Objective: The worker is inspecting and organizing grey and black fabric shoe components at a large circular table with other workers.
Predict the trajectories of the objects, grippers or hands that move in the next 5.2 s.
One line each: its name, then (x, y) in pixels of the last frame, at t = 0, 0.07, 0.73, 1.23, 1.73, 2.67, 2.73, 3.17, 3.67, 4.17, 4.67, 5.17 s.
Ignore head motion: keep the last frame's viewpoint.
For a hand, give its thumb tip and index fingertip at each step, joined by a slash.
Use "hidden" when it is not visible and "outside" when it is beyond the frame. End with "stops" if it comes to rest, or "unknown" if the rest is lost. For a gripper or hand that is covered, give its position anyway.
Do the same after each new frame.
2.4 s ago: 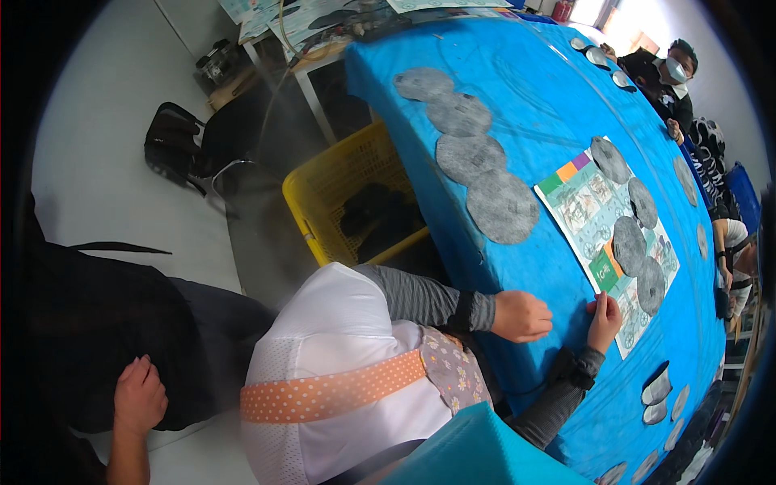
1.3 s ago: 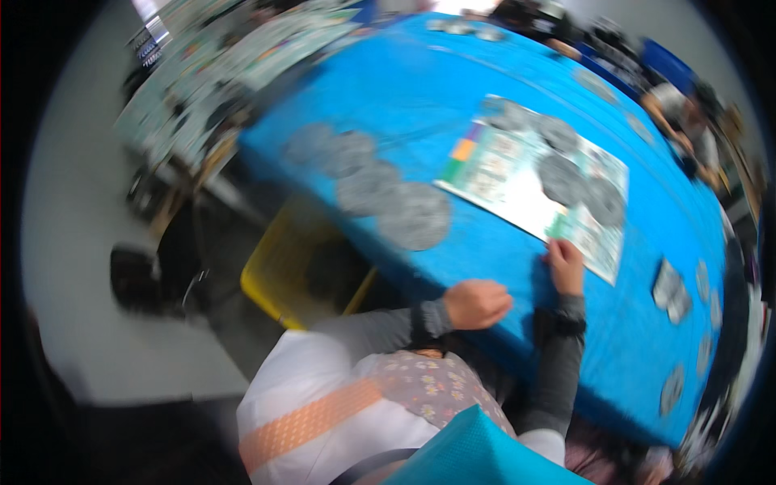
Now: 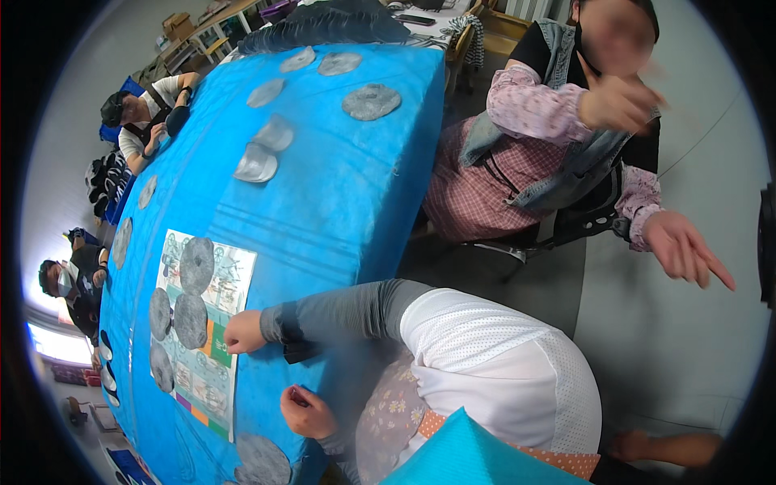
right hand: (231, 350)/(240, 347) (231, 350)/(240, 347) (233, 351)/(242, 345) (237, 342)/(248, 337) (237, 342)/(247, 339) (237, 343)/(246, 339) (237, 343)/(246, 340) (237, 344)/(246, 340) (238, 345)/(246, 342) (239, 348)/(245, 342) (236, 352)/(242, 347) (227, 326)/(227, 319)

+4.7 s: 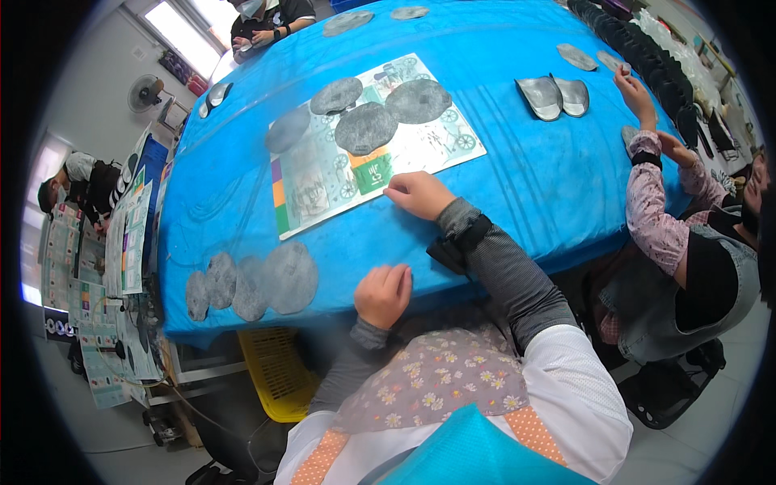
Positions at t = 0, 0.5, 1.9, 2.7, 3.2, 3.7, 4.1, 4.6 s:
printed cardboard sheet: (361, 138) (361, 138) (391, 98) (410, 80) stops
grey round fabric piece: (418, 102) (418, 102) (452, 69) (467, 55) (465, 54) stops
grey round fabric piece: (366, 129) (366, 129) (399, 90) (422, 71) stops
grey round fabric piece: (289, 130) (289, 130) (322, 94) (344, 77) (342, 77) (335, 79) (352, 30) hidden
grey round fabric piece: (336, 96) (336, 96) (368, 69) (386, 55) (384, 53) (377, 55) (391, 18) hidden
right hand: (388, 189)/(393, 191) (404, 165)/(409, 160) (496, 99)/(498, 94) (479, 91)/(483, 81) (450, 94)/(452, 88) (441, 100)/(435, 104) stops

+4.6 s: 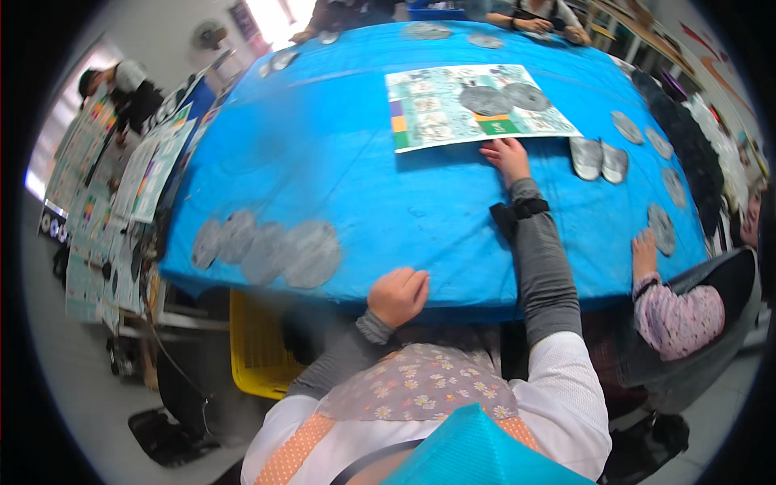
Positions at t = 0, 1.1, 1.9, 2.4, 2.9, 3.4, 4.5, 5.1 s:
printed cardboard sheet: (475, 105) (482, 103) (546, 78) (535, 73) (455, 140) (387, 219) (385, 230) (395, 229)
grey round fabric piece: (526, 97) (538, 94) (588, 91) (585, 92) (529, 94) (470, 161) (505, 148) (565, 144)
grey round fabric piece: (485, 101) (493, 94) (555, 81) (545, 75) (477, 113) (423, 200) (439, 206) (505, 204)
left hand: (423, 278)/(423, 275) (424, 277)/(424, 274) (421, 274)/(421, 272) (420, 276)/(420, 272) (354, 245)/(381, 236) (340, 303)/(343, 288) (326, 310)/(328, 295) (328, 312)/(333, 286)
right hand: (496, 134)/(491, 133) (508, 125)/(499, 120) (559, 87)/(550, 79) (548, 89)/(538, 81) (526, 178)/(515, 164) (536, 262)/(532, 276) (556, 129)/(546, 124) (616, 131)/(604, 124)

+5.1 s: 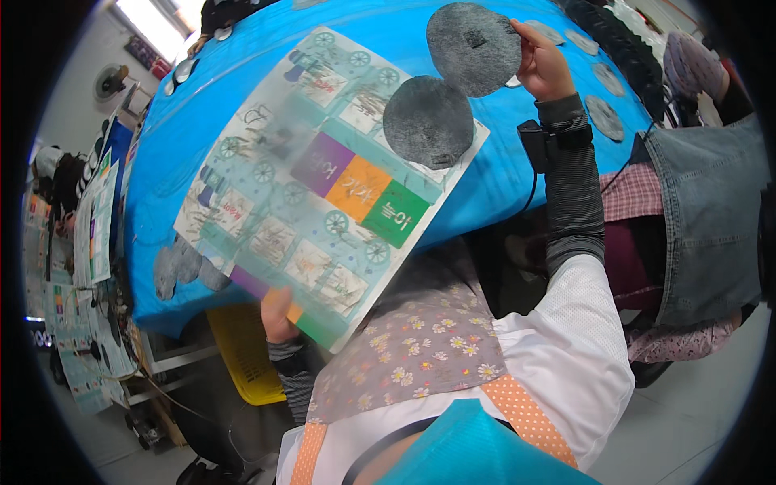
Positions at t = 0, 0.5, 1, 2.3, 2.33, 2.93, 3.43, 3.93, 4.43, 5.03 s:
printed cardboard sheet: (327, 182) (337, 183) (381, 166) (283, 182) (277, 179) (272, 134) (143, 224) (53, 246) (73, 211) (73, 228)
grey round fabric piece: (474, 48) (513, 78) (563, 81) (566, 111) stops
grey round fabric piece: (428, 121) (448, 122) (522, 119) (532, 123) stops
left hand: (290, 287)/(287, 260) (282, 281)/(285, 256) (309, 237)/(311, 217) (253, 278)/(258, 253) (246, 281)/(253, 254) (273, 283)/(263, 261) (228, 291)/(213, 274) (89, 224)/(83, 220) (113, 223)/(107, 217) (124, 183)/(132, 180)
right hand: (523, 23)/(509, 19) (557, 63)/(546, 60) (595, 79)/(593, 84) (456, 101)/(437, 102) (452, 101)/(435, 101) (482, 101)/(461, 90) (411, 191)/(405, 176) (408, 194)/(408, 187) stops

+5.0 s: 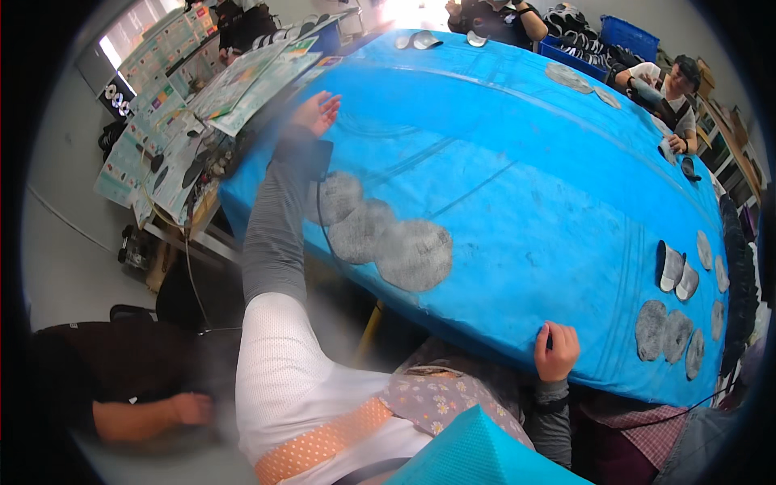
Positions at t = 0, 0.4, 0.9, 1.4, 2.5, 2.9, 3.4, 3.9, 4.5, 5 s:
left hand: (319, 86)/(327, 90) (453, 141)/(475, 146) outside (473, 393)/(502, 404) (360, 408)/(332, 427) (447, 429)/(406, 431) (461, 453)/(439, 483) (493, 451)/(436, 469) (472, 280)/(535, 336) (527, 165)/(666, 297)

